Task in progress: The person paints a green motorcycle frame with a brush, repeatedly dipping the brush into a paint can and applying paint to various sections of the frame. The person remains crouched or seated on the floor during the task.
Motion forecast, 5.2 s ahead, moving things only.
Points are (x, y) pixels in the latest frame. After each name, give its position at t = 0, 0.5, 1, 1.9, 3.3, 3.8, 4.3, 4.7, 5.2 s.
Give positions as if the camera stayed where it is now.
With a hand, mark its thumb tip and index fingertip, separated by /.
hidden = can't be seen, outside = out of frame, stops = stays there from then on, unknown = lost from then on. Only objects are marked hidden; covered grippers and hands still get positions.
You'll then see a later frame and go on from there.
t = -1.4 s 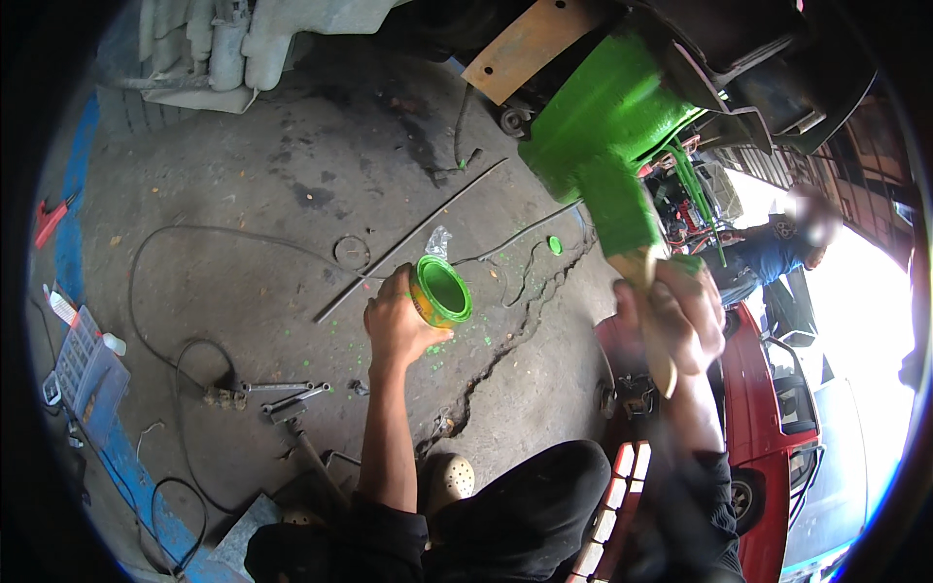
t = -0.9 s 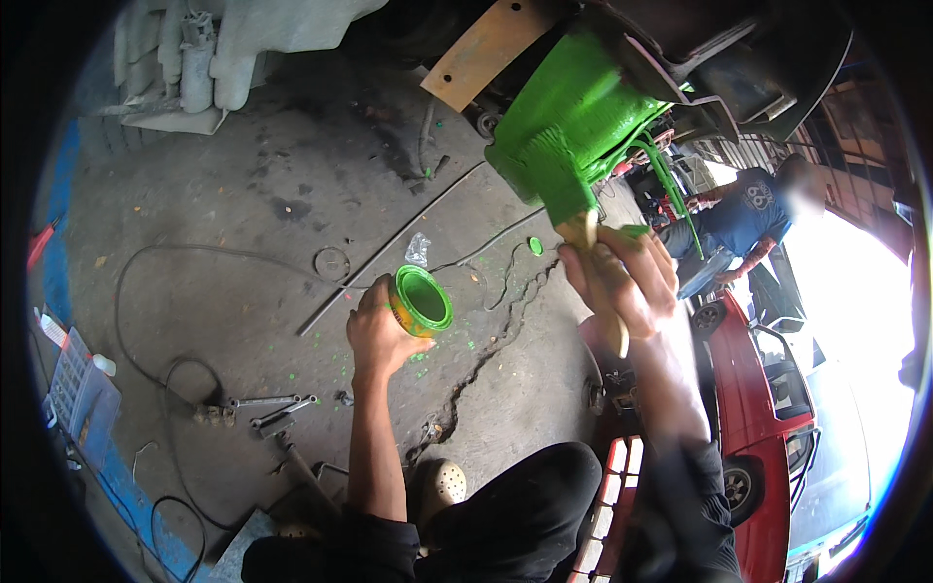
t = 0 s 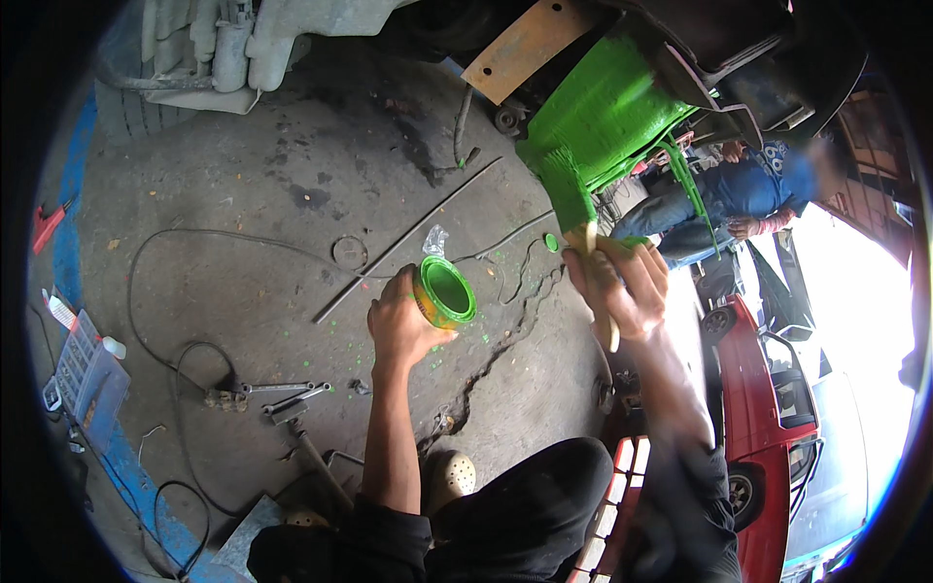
wooden-handled paintbrush: (582, 238) (565, 270) (597, 262) (635, 287) (561, 281) (644, 255) (601, 258) (520, 301) (460, 307)
right hand: (571, 248)/(598, 262) (556, 282)/(582, 298) (588, 273)/(611, 288) (609, 302)/(646, 313) (545, 293)/(574, 301) (617, 269)/(656, 282) (594, 272)/(624, 285) (514, 315)/(531, 305) (456, 324)/(447, 310)

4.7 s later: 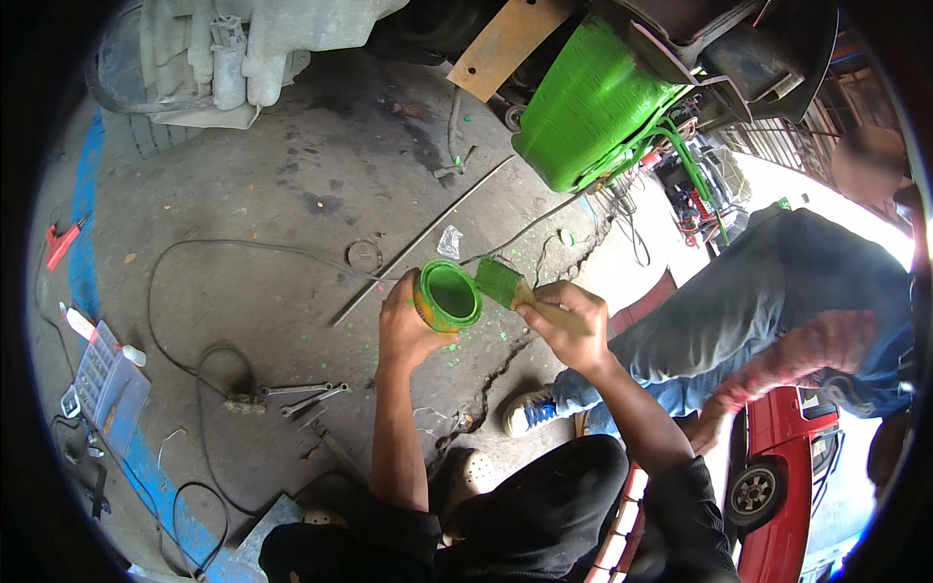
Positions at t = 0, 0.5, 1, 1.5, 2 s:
wooden-handled paintbrush: (523, 296) (467, 304) (468, 300) (492, 288) (478, 306)
left hand: (452, 335)/(415, 269) (455, 342)/(429, 271) (457, 333)/(428, 267) (448, 315)/(410, 255) (447, 322)/(416, 263)
right hand: (519, 310)/(534, 300) (463, 322)/(454, 307) (453, 315)/(446, 307) (518, 280)/(510, 278) (509, 317)/(497, 309)

